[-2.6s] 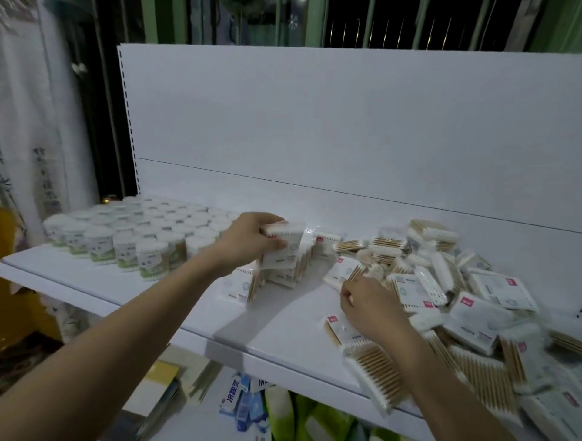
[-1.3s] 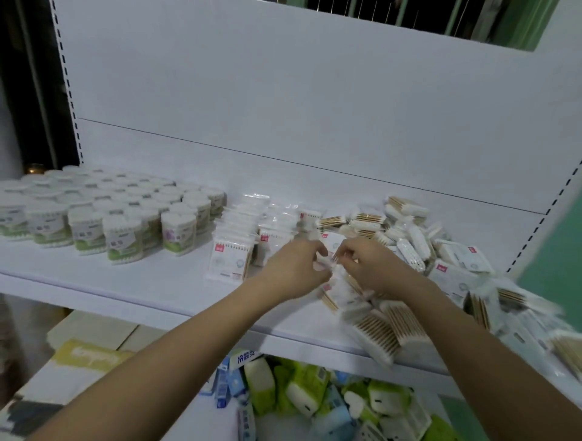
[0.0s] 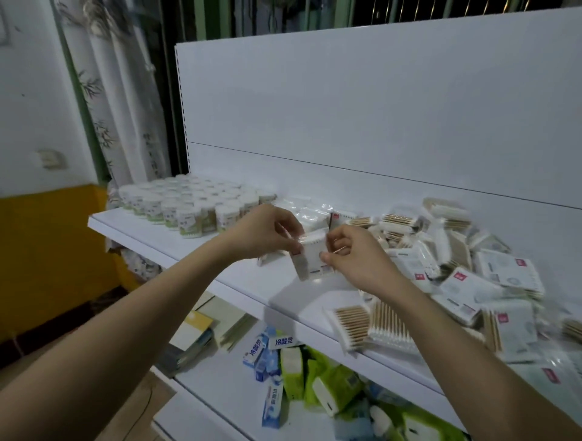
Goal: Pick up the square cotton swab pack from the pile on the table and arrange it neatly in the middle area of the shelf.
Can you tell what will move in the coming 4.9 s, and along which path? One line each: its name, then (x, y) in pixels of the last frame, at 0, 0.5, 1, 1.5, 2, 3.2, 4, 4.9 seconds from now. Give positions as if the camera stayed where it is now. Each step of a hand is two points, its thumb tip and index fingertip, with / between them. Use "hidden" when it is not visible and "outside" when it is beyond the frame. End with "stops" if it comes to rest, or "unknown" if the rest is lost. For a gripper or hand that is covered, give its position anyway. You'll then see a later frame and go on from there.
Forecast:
square cotton swab pack: (311, 255) (291, 247) (287, 244) (287, 244) (287, 244) hidden hidden hidden
square cotton swab pack: (348, 243) (348, 243) (348, 243) (359, 238) (361, 224) (291, 245) (284, 243) (284, 243)
square cotton swab pack: hidden (370, 277) (370, 277) (370, 277) (370, 277) (370, 277) (370, 277) (303, 272)
left hand: (303, 250)/(303, 235) (286, 234)/(294, 223) (299, 233)/(318, 216) (356, 241)/(355, 221) (371, 234)/(353, 233) (287, 234)/(294, 225) (322, 252)/(332, 238) (301, 259)/(292, 275)
right hand: (319, 255)/(325, 243) (332, 242)/(330, 246) (392, 237)/(382, 231) (388, 245)/(387, 252) (389, 243)/(389, 253) (317, 242)/(320, 245) (368, 247)/(363, 251) (359, 329)/(350, 313)

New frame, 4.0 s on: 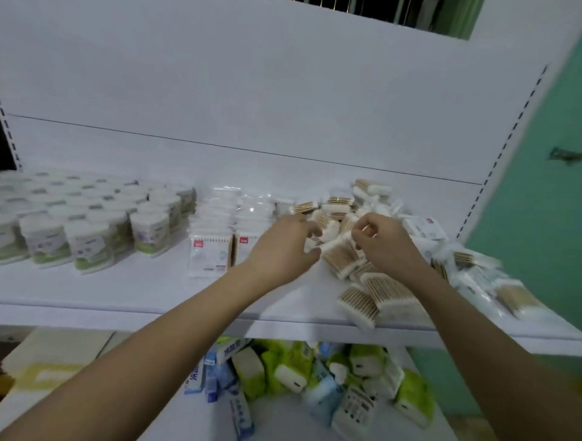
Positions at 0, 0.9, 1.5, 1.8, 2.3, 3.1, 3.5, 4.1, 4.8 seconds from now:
square cotton swab pack: (342, 256) (300, 271) (265, 280) (258, 265) (246, 260) stops
cotton swab tub with green label: hidden hidden hidden hidden hidden hidden (298, 212) (320, 171) (253, 177)
left hand: (320, 247)/(321, 230) (328, 261)/(312, 279) (278, 269)/(272, 248) (264, 251)/(271, 238) (233, 241)/(252, 223) (305, 223)/(296, 220) (308, 221)/(298, 204) (315, 163)/(306, 155) (257, 176)/(257, 154)
right hand: (356, 232)/(354, 237) (368, 308)/(355, 296) (337, 284)/(341, 294) (311, 281)/(318, 288) (308, 280)/(303, 283) (310, 213)/(303, 195) (315, 212)/(307, 200) (321, 176)/(325, 161) (285, 173)/(289, 181)

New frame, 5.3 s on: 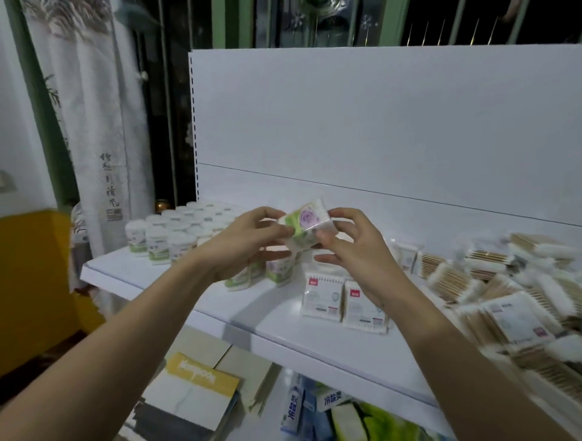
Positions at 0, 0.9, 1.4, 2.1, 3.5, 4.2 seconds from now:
cotton swab tub with green label: (306, 225) (276, 269) stops
square cotton swab pack: (500, 377) (500, 377) (500, 377) (495, 342) (406, 262) (431, 267)
left hand: (292, 231)/(290, 222) (261, 273)/(265, 261) (426, 313)/(423, 291) (505, 343)/(493, 340) (400, 255)/(407, 245) (477, 244)/(467, 241)
right hand: (319, 230)/(327, 213) (407, 297)/(408, 305) (477, 301)/(477, 314) (556, 313)/(549, 308) (443, 241)/(451, 251) (495, 242)/(495, 250)

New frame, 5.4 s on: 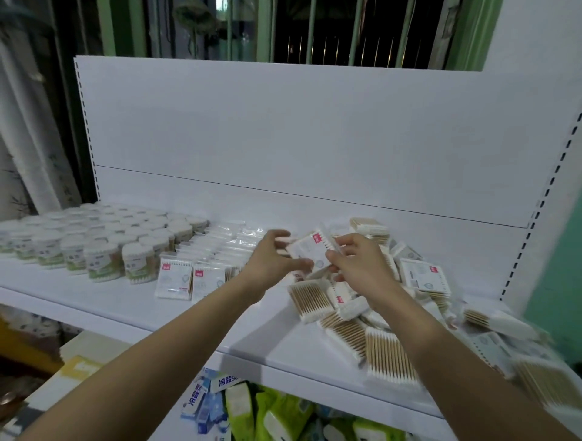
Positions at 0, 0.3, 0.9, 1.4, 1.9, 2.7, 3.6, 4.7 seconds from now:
square cotton swab pack: (312, 250) (297, 254) (278, 248) (278, 250) (277, 247) hidden hidden hidden
square cotton swab pack: (312, 298) (312, 298) (312, 298) (312, 298) (312, 298) (299, 274) (286, 274) (275, 257)
left hand: (312, 265)/(292, 237) (291, 242)/(297, 220) (273, 239)/(277, 229) (279, 238)/(285, 228) (310, 286)/(304, 276) (294, 285)/(290, 275) (290, 265)/(296, 236) (266, 234)/(272, 236)
right hand: (329, 251)/(333, 242) (306, 244)/(304, 236) (311, 227)/(310, 235) (319, 231)/(326, 241) (323, 250)/(334, 263) (301, 263)/(304, 283) (289, 253)/(288, 252) (309, 231)/(307, 236)

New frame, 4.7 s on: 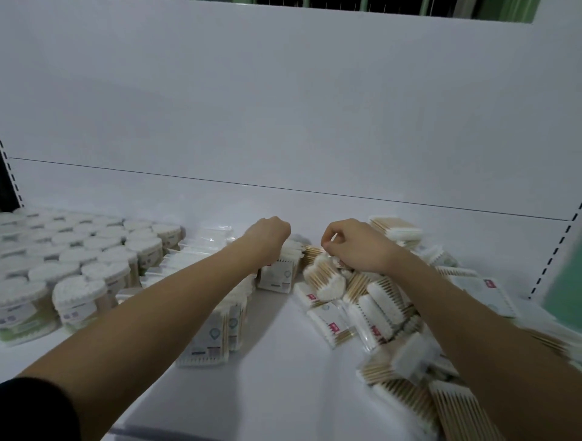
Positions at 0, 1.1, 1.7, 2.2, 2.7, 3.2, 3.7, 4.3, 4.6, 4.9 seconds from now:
square cotton swab pack: (396, 228) (406, 235) (426, 236) (332, 275) (280, 285) (282, 288) (282, 288) hidden hidden hidden
square cotton swab pack: (400, 359) (400, 359) (400, 359) (400, 359) (400, 359) (400, 359) (404, 352) (372, 323) (337, 302) (297, 290)
left hand: (264, 244)/(272, 247) (410, 243)/(395, 220) (424, 220)/(411, 241) (324, 266)/(315, 243) (273, 274)/(277, 259) (325, 256)/(329, 246) (455, 377)/(424, 340) (361, 324)/(352, 312) (325, 305)/(317, 295) (291, 290)/(292, 269)
right hand: (326, 242)/(323, 248) (435, 240)/(438, 253) (442, 241)/(438, 224) (342, 275)/(342, 269) (343, 250)/(338, 251) (369, 235)/(363, 238) (442, 298)/(443, 317) (428, 324)/(427, 305) (366, 325)/(365, 304) (315, 307)/(316, 294)

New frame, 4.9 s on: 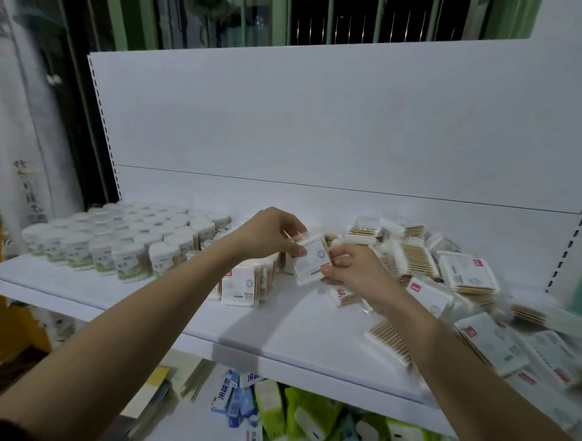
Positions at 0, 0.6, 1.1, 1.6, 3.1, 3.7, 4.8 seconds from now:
square cotton swab pack: (311, 258) (298, 263) (296, 258) (296, 258) hidden hidden hidden
square cotton swab pack: (435, 358) (435, 358) (435, 358) (441, 361) (304, 269) (294, 268) (302, 279)
square cotton swab pack: (389, 341) (389, 341) (389, 341) (389, 341) (389, 341) (389, 341) (366, 312)
left hand: (303, 253)/(305, 239) (293, 248)/(303, 240) (374, 268)/(375, 263) (442, 362)/(421, 337) (299, 258)/(304, 246) (303, 251)/(314, 235) (360, 308)/(362, 312)
right hand: (322, 269)/(325, 261) (344, 246)/(341, 240) (394, 246)/(393, 252) (457, 327)/(456, 331) (346, 252)/(345, 253) (364, 246)/(358, 242) (402, 312)/(397, 302)

